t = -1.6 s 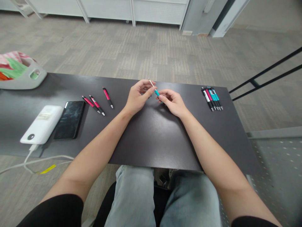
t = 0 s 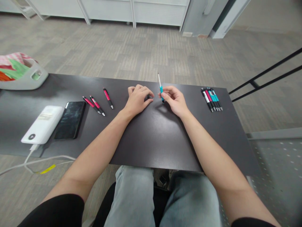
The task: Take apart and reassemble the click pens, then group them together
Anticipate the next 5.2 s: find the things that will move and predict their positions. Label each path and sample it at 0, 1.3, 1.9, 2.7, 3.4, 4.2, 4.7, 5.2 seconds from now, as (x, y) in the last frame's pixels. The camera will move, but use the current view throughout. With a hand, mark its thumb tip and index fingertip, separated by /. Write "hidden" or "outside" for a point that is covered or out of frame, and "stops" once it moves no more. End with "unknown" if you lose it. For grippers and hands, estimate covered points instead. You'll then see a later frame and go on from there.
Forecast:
small pen spring: hidden (146, 80) (146, 81) (147, 81) (145, 81) (147, 82) (151, 85) (152, 86)
left hand: (151, 99)/(153, 98) (149, 78)/(142, 81) (146, 77)/(140, 79) (148, 77)/(141, 80) (145, 77)/(139, 80) (148, 79)/(141, 80) (159, 92)/(151, 89) (159, 92)/(152, 91)
right hand: (160, 95)/(161, 92) (156, 97)/(159, 96) (156, 97)/(159, 96) (157, 97)/(159, 96) (156, 97)/(159, 96) (156, 97)/(159, 96) stops

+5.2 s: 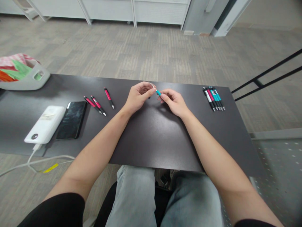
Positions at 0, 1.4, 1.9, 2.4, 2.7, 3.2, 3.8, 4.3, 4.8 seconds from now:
teal click pen: (159, 93) (161, 91) (162, 90) (166, 88) (165, 89) (164, 91) (162, 93) stops
black pen grip section: hidden (149, 93) (150, 90) (147, 80) (148, 81) (149, 83) (156, 90) stops
small pen spring: (153, 86) (158, 78) (159, 77) (157, 81) hidden hidden hidden hidden hidden
left hand: (159, 91)/(152, 90) (150, 98)/(150, 91) (155, 94)/(151, 87) (147, 80)/(146, 77) (146, 83)/(140, 76) (148, 82)/(141, 77) (157, 92)/(149, 88) (156, 89)/(151, 87) (156, 86)/(148, 87)
right hand: (159, 95)/(158, 97) (160, 94)/(161, 92) (162, 93)/(162, 92) (163, 90)/(166, 90) (163, 92)/(167, 92) (163, 93)/(166, 93) (159, 96)/(163, 95) stops

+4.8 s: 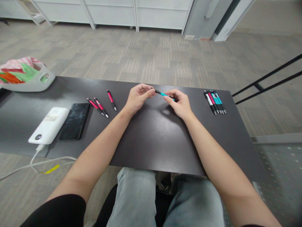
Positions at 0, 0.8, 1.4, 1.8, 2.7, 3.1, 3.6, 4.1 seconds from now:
right hand: (160, 98)/(163, 97) (161, 96)/(163, 101) (162, 98)/(162, 98) (160, 98)/(163, 98) (161, 97)/(161, 101) (159, 100)/(161, 99) (159, 98)/(159, 100) (161, 97)/(160, 103)

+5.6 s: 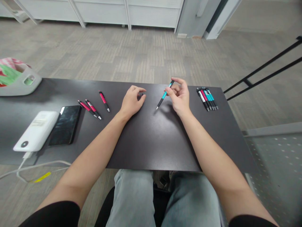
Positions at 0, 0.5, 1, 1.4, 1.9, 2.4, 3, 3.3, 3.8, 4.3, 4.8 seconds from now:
teal click pen: (165, 95) (165, 94) (168, 88) (166, 88) (161, 93) (160, 96) stops
black pen grip section: (160, 103) (159, 101) (160, 89) (156, 90) (153, 92) (153, 94) (154, 93) (153, 94) stops
left hand: (142, 96)/(145, 93) (143, 97)/(143, 97) (151, 91)/(146, 91) (153, 93)/(148, 92) (153, 92)/(147, 91) (150, 94)/(148, 92) (151, 90)/(147, 92) (151, 91)/(147, 96) (151, 91)/(147, 98) (149, 89)/(147, 99) (149, 94)/(147, 99)
right hand: (164, 87)/(168, 78) (165, 86)/(169, 78) (171, 84)/(178, 81) (167, 86)/(175, 86) (158, 94)/(163, 94) (158, 94)/(162, 100) (158, 94)/(161, 99) (157, 96)/(161, 99) (157, 96)/(159, 99) (157, 98)/(159, 98) (157, 96)/(158, 100)

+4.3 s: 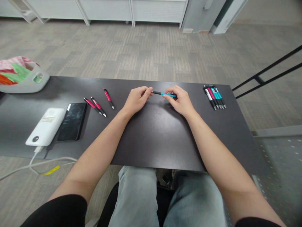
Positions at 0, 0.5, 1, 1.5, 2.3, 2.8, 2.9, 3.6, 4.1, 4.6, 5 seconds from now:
teal click pen: (164, 94) (164, 95) (165, 94) (166, 91) (210, 84) (204, 93) (205, 93) (208, 98) stops
black pen grip section: (157, 93) (158, 93) (159, 94) (158, 90) hidden hidden hidden (212, 106) stops
silver pen tip cone: (152, 92) (154, 93) (155, 93) (153, 90) hidden hidden hidden (214, 111) stops
left hand: (154, 86)/(151, 97) (154, 92)/(152, 97) (154, 92)/(152, 96) (153, 91)/(152, 93) (158, 94)/(155, 97) (156, 95)/(155, 97) (156, 95)/(155, 97) (157, 96)/(155, 98) (155, 96)/(156, 97) (109, 89)/(103, 86) (111, 93)/(108, 89)
right hand: (161, 96)/(164, 96) (162, 94)/(162, 98) (161, 94)/(162, 99) (163, 92)/(168, 87) (206, 88)/(210, 83) (204, 97)/(207, 96) (204, 98)/(208, 96) (210, 89)/(212, 91) (160, 102)/(159, 101) stops

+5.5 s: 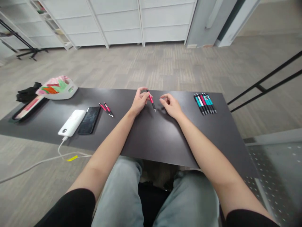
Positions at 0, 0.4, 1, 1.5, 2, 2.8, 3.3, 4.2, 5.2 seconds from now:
pink click pen: (151, 100) (155, 103) (158, 98) (160, 97) (155, 100) (158, 100) (157, 99) (160, 97) (154, 102)
left hand: (149, 93)/(146, 90) (155, 93)/(150, 91) (158, 95)/(154, 90) (156, 95)/(155, 95) (151, 87)/(155, 90) (152, 88)/(155, 90) (153, 89)/(155, 91) (146, 100)/(145, 99) (155, 90)/(158, 95)
right hand: (159, 100)/(160, 99) (155, 101)/(159, 102) (153, 104)/(159, 105) (162, 95)/(166, 98) (154, 95)/(154, 105) (153, 100)/(159, 99) (156, 97)/(157, 102) (157, 96)/(161, 97) (150, 97)/(154, 107)

